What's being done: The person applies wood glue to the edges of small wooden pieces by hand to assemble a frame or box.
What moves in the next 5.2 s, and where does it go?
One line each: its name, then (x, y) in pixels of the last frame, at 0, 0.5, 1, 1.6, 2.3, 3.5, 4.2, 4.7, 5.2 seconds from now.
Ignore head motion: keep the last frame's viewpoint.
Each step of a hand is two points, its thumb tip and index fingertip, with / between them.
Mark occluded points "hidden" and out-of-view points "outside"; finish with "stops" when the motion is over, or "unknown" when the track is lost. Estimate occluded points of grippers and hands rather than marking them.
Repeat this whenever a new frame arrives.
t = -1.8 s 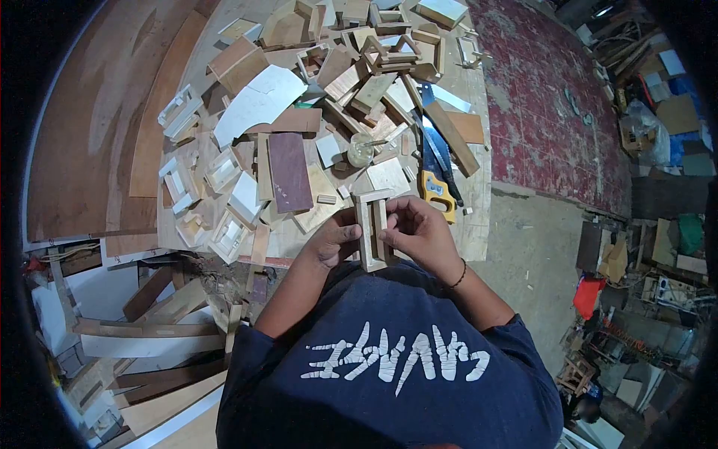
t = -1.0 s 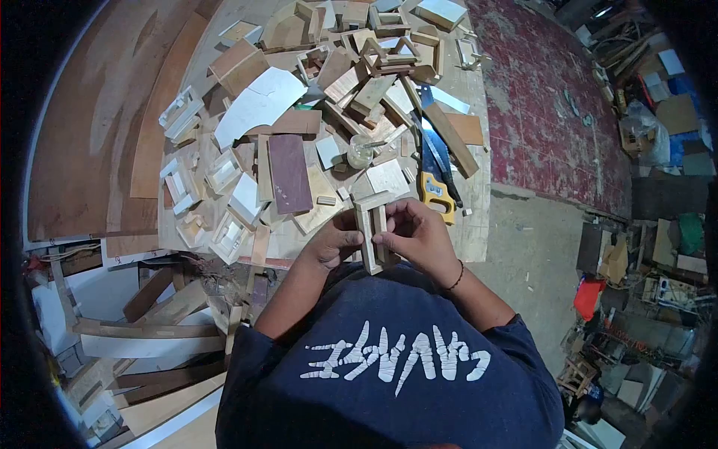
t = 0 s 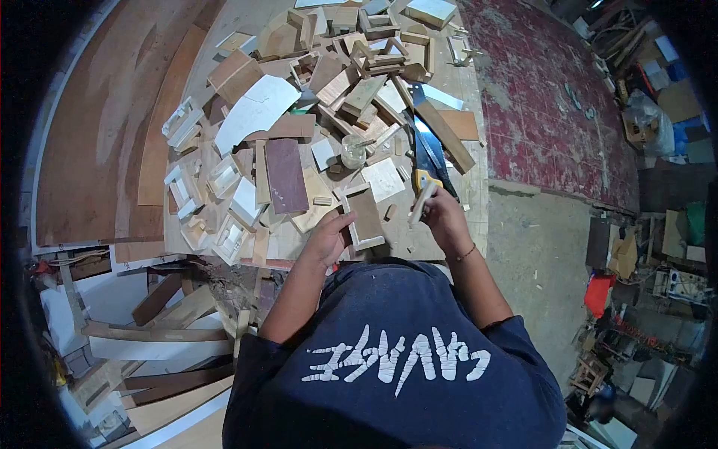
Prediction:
small open wooden box frame: (362, 218) (391, 232) (412, 240) (405, 229) stops
short pale wooden strip: (421, 204) (430, 218) (425, 231) (419, 223) (426, 221) (416, 221) (406, 227) stops
left hand: (352, 213)/(363, 204) (379, 227)/(387, 218) (390, 229)/(395, 226) (385, 223)/(386, 219) (389, 225)/(390, 202) (385, 229)/(381, 219) (379, 224)/(377, 227) (378, 224)/(381, 226) (390, 224)/(386, 219)
right hand: (428, 198)/(420, 192) (413, 225)/(411, 224) (411, 237)/(410, 236) (413, 229)/(414, 221) (422, 223)/(421, 221) (417, 223)/(414, 225) (406, 224)/(412, 225) stops

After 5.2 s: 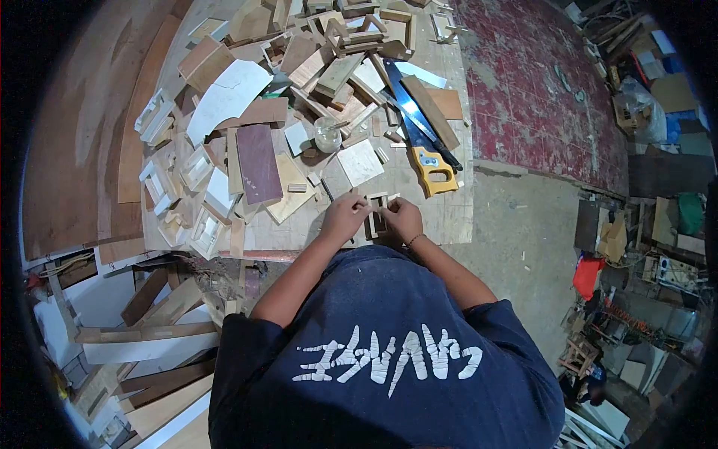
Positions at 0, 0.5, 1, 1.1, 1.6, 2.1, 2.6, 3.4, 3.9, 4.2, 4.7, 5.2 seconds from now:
left hand: (368, 210)/(363, 205) (383, 200)/(380, 189) (387, 200)/(382, 192) (386, 200)/(381, 193) (386, 201)/(380, 193) (386, 200)/(380, 193) (386, 208)/(380, 193) (386, 209)/(380, 192) (369, 207)/(367, 193) stops
right hand: (382, 210)/(392, 210) (396, 237)/(396, 223) (392, 237)/(394, 223) (393, 236)/(394, 223) (394, 237)/(393, 222) (393, 237)/(394, 222) (393, 237)/(394, 221) (393, 237)/(392, 217) (390, 240)/(392, 217) (387, 240)/(393, 211) (384, 226)/(395, 208) (383, 214)/(393, 210)

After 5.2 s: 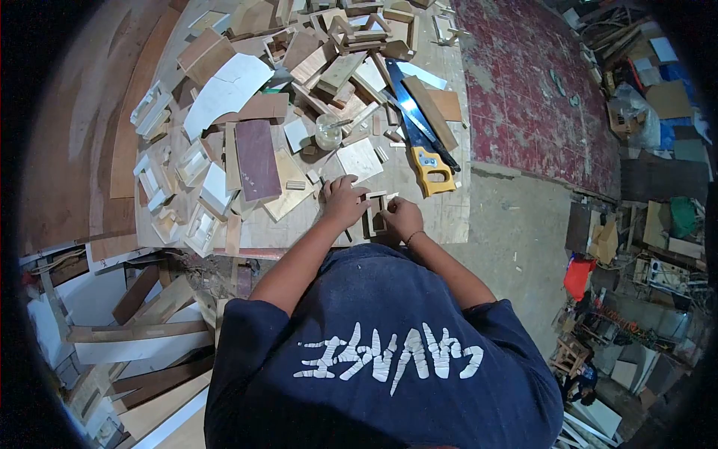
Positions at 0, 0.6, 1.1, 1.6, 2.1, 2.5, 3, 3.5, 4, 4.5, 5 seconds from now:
left hand: (369, 205)/(367, 192) (369, 205)/(368, 193) (369, 205)/(367, 192) (373, 210)/(367, 185) (369, 219)/(366, 193) (369, 225)/(366, 207) (372, 222)/(368, 197) (366, 226)/(363, 196) unknown

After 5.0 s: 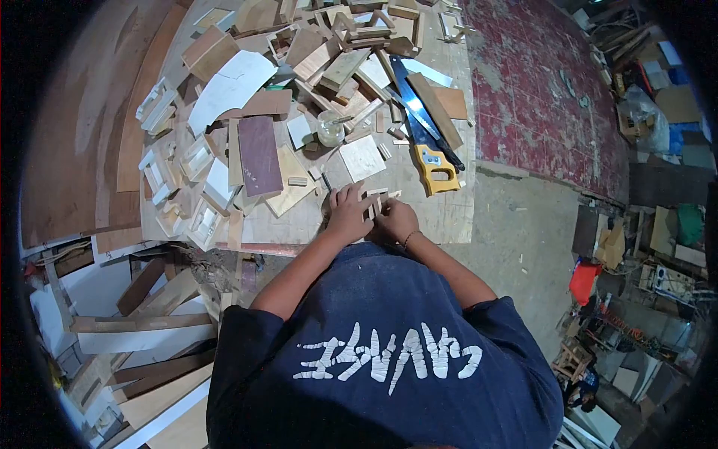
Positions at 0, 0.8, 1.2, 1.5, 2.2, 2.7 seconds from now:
short pale wooden strip: (378, 207) (385, 211) (406, 210) (402, 219) (401, 201) (400, 205)
left hand: (368, 221)/(375, 196) (387, 197)/(384, 187) (388, 197)/(385, 188) (388, 196)/(385, 189) (364, 214)/(363, 203) (366, 216)/(369, 208)
right hand: (377, 216)/(385, 212) (385, 218)/(393, 217) (403, 204)/(406, 215) (401, 211)/(406, 216) (399, 209)/(398, 210) (397, 213)/(392, 210)

